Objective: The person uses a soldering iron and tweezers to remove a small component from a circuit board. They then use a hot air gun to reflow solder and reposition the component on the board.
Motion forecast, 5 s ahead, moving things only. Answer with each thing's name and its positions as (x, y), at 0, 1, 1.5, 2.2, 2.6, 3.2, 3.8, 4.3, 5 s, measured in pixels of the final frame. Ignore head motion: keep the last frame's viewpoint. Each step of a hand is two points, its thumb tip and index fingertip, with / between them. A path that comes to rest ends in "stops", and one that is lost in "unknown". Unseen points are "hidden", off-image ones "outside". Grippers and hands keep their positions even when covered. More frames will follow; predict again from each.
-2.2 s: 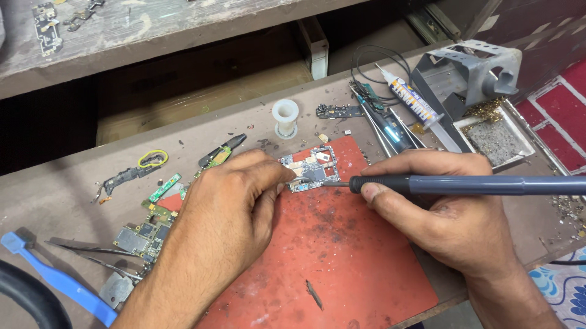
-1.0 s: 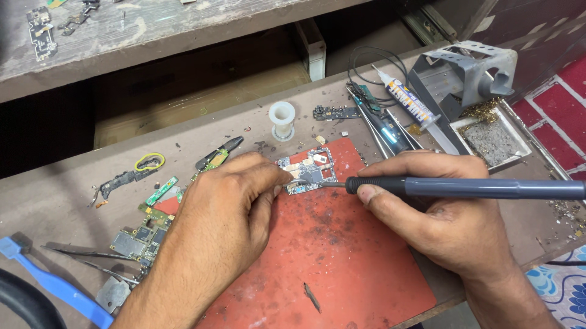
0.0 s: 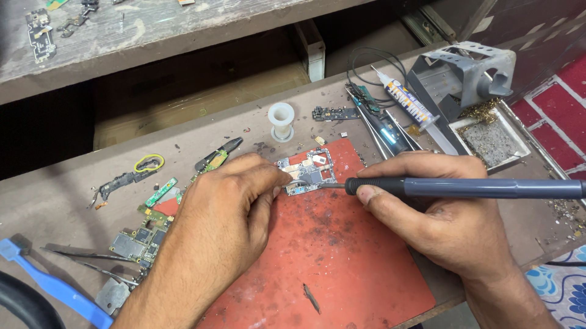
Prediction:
blue-grey soldering iron: (469, 187) (474, 187) (472, 186) (491, 175) (496, 173) stops
curved metal tweezers: (290, 183) (291, 184) (291, 184) (291, 169) (319, 164) (339, 160) (330, 167) (297, 166) (288, 169)
small silver phone circuit board with cutouts: (306, 172) (307, 172) (307, 172) (309, 171) (323, 167) (333, 174) (322, 182) (315, 167) (308, 173)
left hand: (269, 195)/(283, 184) (268, 196)/(283, 183) (269, 195)/(283, 183) (289, 190)/(291, 158) (328, 190)/(320, 135) (325, 184)/(324, 165) (295, 177)/(314, 168) (281, 179)/(299, 163) (301, 201)/(288, 162)
right hand: (370, 196)/(365, 181) (372, 191)/(367, 178) (371, 193)/(366, 179) (406, 155)/(401, 140) (411, 147)/(408, 132) (413, 145)/(409, 130) (421, 142)/(415, 127) stops

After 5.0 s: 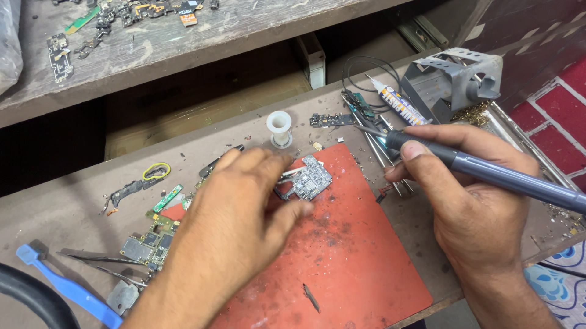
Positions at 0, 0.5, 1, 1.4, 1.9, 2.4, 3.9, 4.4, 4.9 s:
blue-grey soldering iron: (491, 174) (490, 174) (485, 174) (482, 174) (480, 175) (463, 181) (457, 194) (455, 197) (452, 194)
curved metal tweezers: (287, 175) (281, 184) (282, 179) (282, 181) (258, 134) (252, 128) (289, 185) stops
left hand: (300, 206)/(287, 169) (295, 204)/(280, 170) (289, 196)/(282, 163) (289, 200)/(283, 161) (248, 151)/(266, 130) (246, 138)/(255, 117) (272, 193)/(285, 181) stops
right hand: (413, 148)/(407, 132) (409, 150)/(402, 134) (404, 153)/(399, 135) (403, 153)/(398, 136) (399, 156)/(395, 142) (383, 166)/(377, 153) (372, 187)/(365, 169) (366, 198)/(359, 178) (365, 193)/(361, 175)

